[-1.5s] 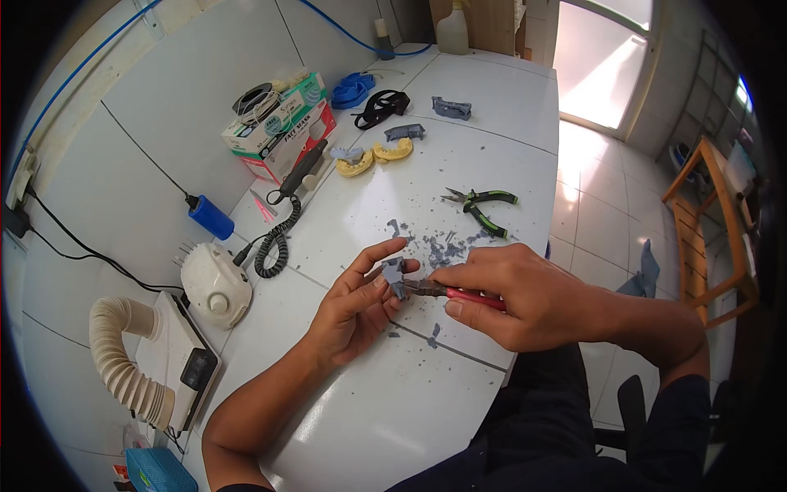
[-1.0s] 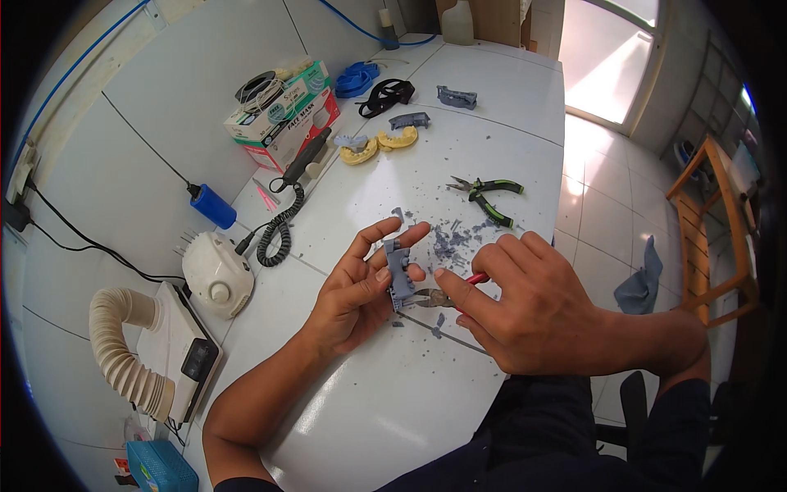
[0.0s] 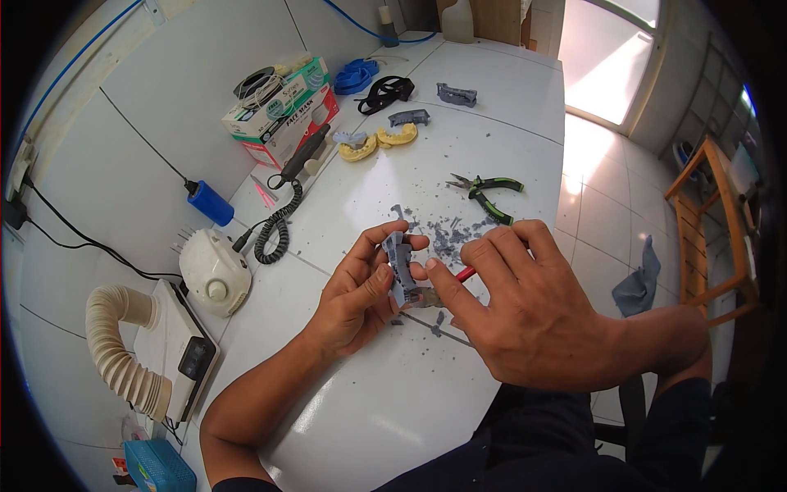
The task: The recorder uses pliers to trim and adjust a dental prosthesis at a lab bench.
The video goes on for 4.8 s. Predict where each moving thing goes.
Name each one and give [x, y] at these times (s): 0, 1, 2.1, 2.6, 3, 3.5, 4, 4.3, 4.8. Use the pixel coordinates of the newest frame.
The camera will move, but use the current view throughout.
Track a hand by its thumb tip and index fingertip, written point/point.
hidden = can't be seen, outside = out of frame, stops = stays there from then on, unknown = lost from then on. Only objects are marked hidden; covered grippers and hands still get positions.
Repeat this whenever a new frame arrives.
gray-blue dental model: [400, 267] [407, 271] [401, 276] [399, 278] [390, 282] [385, 285] [385, 283] [384, 282] [387, 276]
red-handled cutting pliers: [445, 292] [457, 289] [480, 269] [467, 272] [454, 274] [446, 279] [446, 280] [455, 286] [461, 280]
left hand: [390, 266]/[401, 220] [414, 288]/[399, 230] [415, 283]/[414, 253] [418, 278]/[415, 263] [410, 278]/[408, 273] [401, 281]/[400, 277] [399, 280]/[399, 275] [399, 284]/[401, 280] [404, 279]/[403, 273]
right hand: [472, 306]/[453, 263] [480, 304]/[471, 263] [485, 291]/[485, 255] [478, 294]/[472, 253] [476, 301]/[466, 264] [468, 301]/[463, 278] [460, 296]/[457, 274] [465, 297]/[467, 282] [472, 293]/[464, 278]

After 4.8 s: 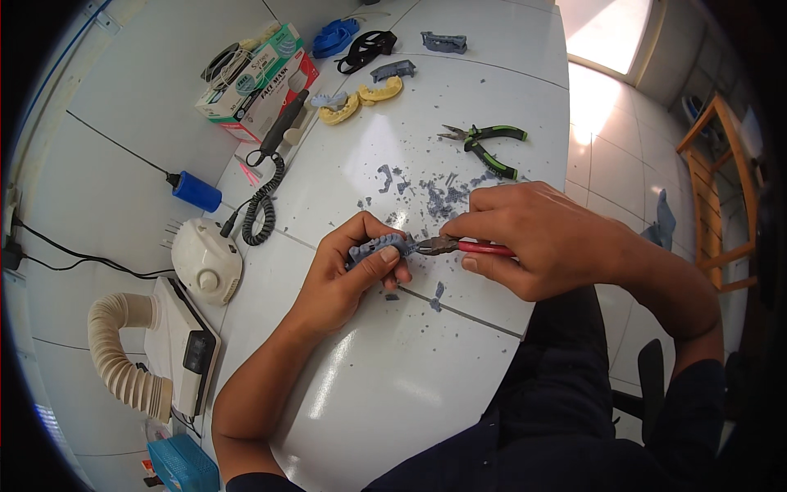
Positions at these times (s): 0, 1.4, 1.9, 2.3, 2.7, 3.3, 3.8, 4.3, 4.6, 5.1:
gray-blue dental model: [379, 247] [389, 254] [385, 239] [399, 242] [394, 236] [381, 240] [377, 245] [376, 241] [377, 242] [362, 219]
red-handled cutting pliers: [462, 246] [483, 242] [484, 249] [479, 243] [476, 242] [460, 248] [453, 253] [455, 258] [456, 255] [458, 212]
left hand: [398, 249]/[397, 242] [393, 267]/[398, 246] [403, 248]/[385, 206] [417, 257]/[396, 206] [412, 253]/[397, 216] [404, 259]/[389, 233] [396, 256]/[393, 242] [391, 251]/[392, 238] [390, 248]/[392, 237] [373, 225]/[379, 216]
right hand: [475, 261]/[466, 243] [486, 269]/[467, 223] [481, 270]/[473, 225] [476, 267]/[467, 218] [471, 261]/[459, 215] [455, 268]/[442, 219] [452, 274]/[438, 231] [449, 274]/[438, 236] [453, 268]/[439, 235] [455, 235]/[444, 204]

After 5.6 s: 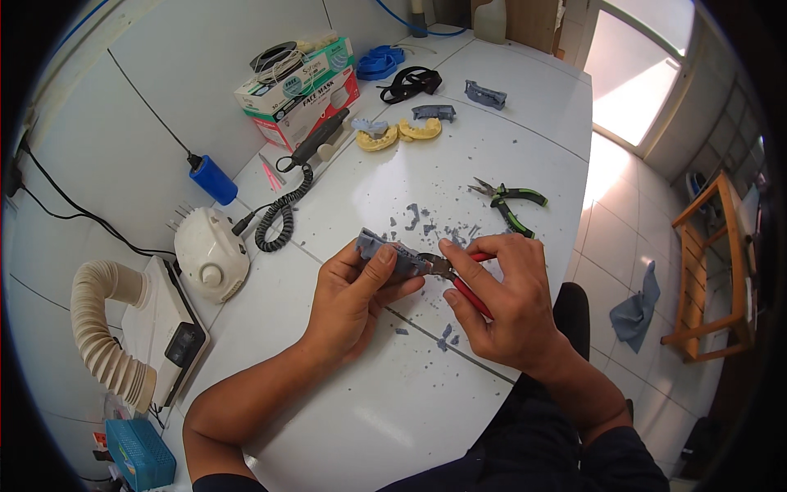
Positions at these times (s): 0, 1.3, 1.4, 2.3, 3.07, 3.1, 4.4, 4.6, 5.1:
gray-blue dental model: [391, 256] [394, 270] [395, 271] [391, 262] [394, 275] [396, 277] [410, 282] [414, 284] [409, 276]
red-handled cutting pliers: [457, 276] [456, 288] [456, 289] [470, 290] [466, 290] [467, 290] [463, 265] [471, 259] [476, 268]
left hand: [386, 245]/[398, 248] [397, 262]/[408, 269] [397, 263]/[408, 270] [397, 260]/[397, 261] [415, 285]/[400, 274] [416, 287]/[401, 276] [423, 294]/[422, 283] [425, 295]/[424, 284] [418, 286]/[418, 274]
right hand: [454, 294]/[449, 248] [452, 304]/[448, 268] [453, 304]/[448, 268] [465, 309]/[462, 272] [463, 309]/[464, 274] [465, 309]/[466, 273] [449, 278]/[445, 255] [449, 278]/[447, 256] [455, 283]/[457, 252]

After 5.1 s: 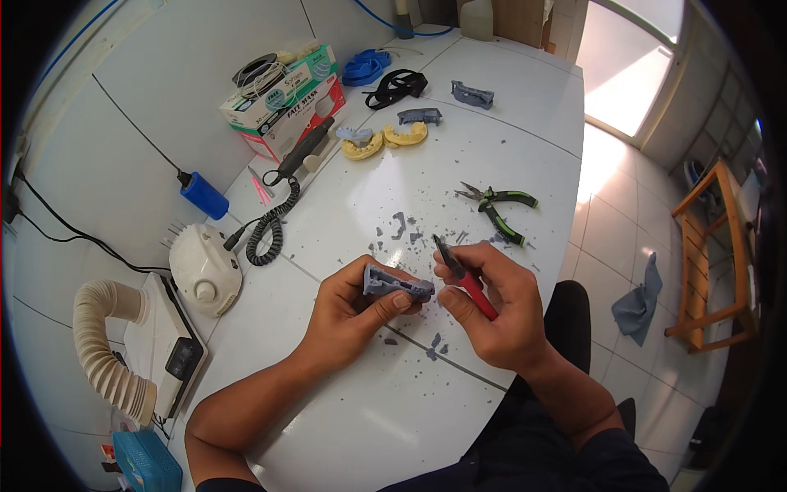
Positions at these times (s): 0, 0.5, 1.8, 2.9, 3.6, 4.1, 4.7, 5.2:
gray-blue dental model: [397, 285] [392, 286] [395, 304] [375, 269] [383, 270] [391, 277] [396, 282] [400, 292]
red-handled cutting pliers: [464, 277] [473, 304] [462, 292] [507, 143] [516, 158] stops
green-and-black needle-nose pliers: [494, 204] [494, 204] [494, 204] [494, 204] [514, 169] [464, 309] [455, 308] [454, 311]
left hand: [406, 296]/[407, 283] [407, 297]/[383, 279] [409, 310]/[384, 300] [389, 277]/[375, 264] [393, 278]/[378, 268] [402, 290]/[384, 273] [408, 294]/[388, 281] [402, 302]/[382, 291]
right hand: [443, 292]/[443, 261] [484, 315]/[470, 274] [464, 304]/[456, 270] [495, 146]/[503, 138] [512, 182]/[494, 160] [474, 293]/[441, 294] [463, 302]/[438, 304] [460, 299]/[431, 305]

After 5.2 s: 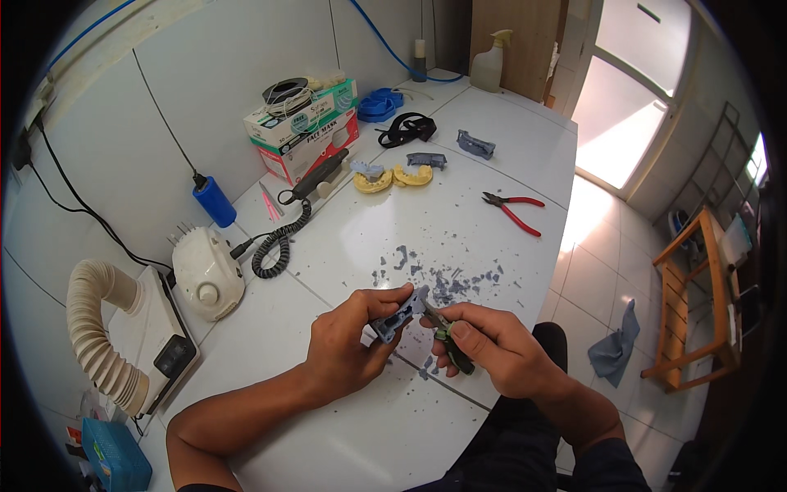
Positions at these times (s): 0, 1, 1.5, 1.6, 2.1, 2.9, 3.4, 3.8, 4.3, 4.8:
gray-blue dental model: [398, 315] [376, 284] [382, 287] [382, 287] [383, 294] [375, 309] [379, 309] [379, 317] [390, 317] [392, 309]
green-and-black needle-nose pliers: [446, 336] [476, 305] [463, 301] [464, 299] [441, 310] [423, 318] [423, 316] [420, 321] stops
left hand: [398, 325]/[383, 312] [390, 292]/[375, 280] [391, 296]/[379, 280] [390, 294]/[379, 280] [393, 301]/[381, 285] [385, 311]/[369, 299] [385, 311]/[377, 299] [374, 327]/[381, 306] [403, 334]/[409, 278] [409, 346]/[411, 287]
right hand: [454, 324]/[426, 329] [468, 314]/[458, 296] [453, 320]/[456, 289] [455, 313]/[456, 281] [432, 319]/[434, 284] [423, 338]/[429, 297] [422, 334]/[429, 296] [421, 337]/[427, 305] [421, 339]/[428, 310] [424, 343]/[428, 313]

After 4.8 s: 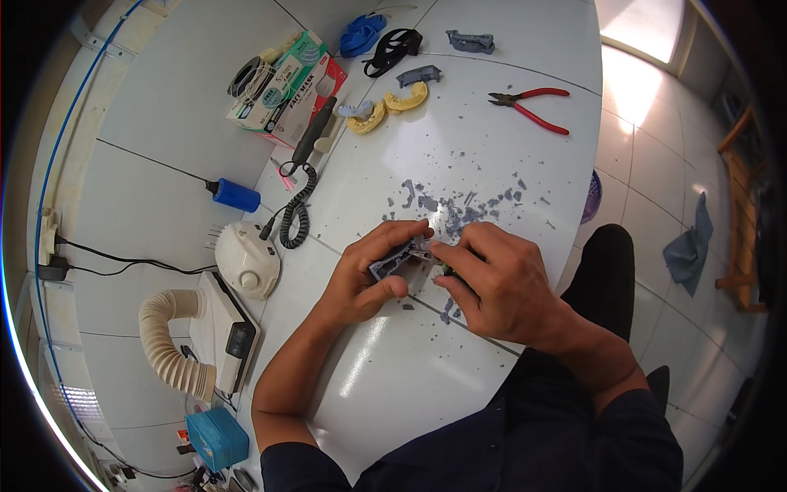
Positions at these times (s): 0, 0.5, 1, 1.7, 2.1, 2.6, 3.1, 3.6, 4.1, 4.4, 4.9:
gray-blue dental model: [398, 257] [391, 257] [397, 264] [421, 272] [437, 284] [438, 287] [396, 256] [390, 251] stops
green-and-black needle-nose pliers: [444, 262] [444, 258] [443, 263] [498, 267] [479, 282] [481, 293] [475, 260] [465, 254] stops
left hand: [412, 299]/[425, 223] [427, 315]/[415, 212] [427, 323]/[419, 218] [360, 272]/[450, 240] [377, 261]/[466, 266] [393, 259]/[473, 268] [379, 285]/[438, 220] [423, 263]/[415, 216] [376, 240]/[394, 214] [385, 243]/[394, 217] [396, 250]/[398, 223]
right hand: [445, 284]/[443, 251] [446, 279]/[442, 243] [444, 283]/[440, 248] [460, 280]/[461, 250] [458, 284]/[448, 267] [474, 292]/[447, 285] [472, 266]/[452, 239] [468, 264]/[453, 228] [465, 266]/[453, 227] [467, 266]/[450, 231] [460, 272]/[446, 233]

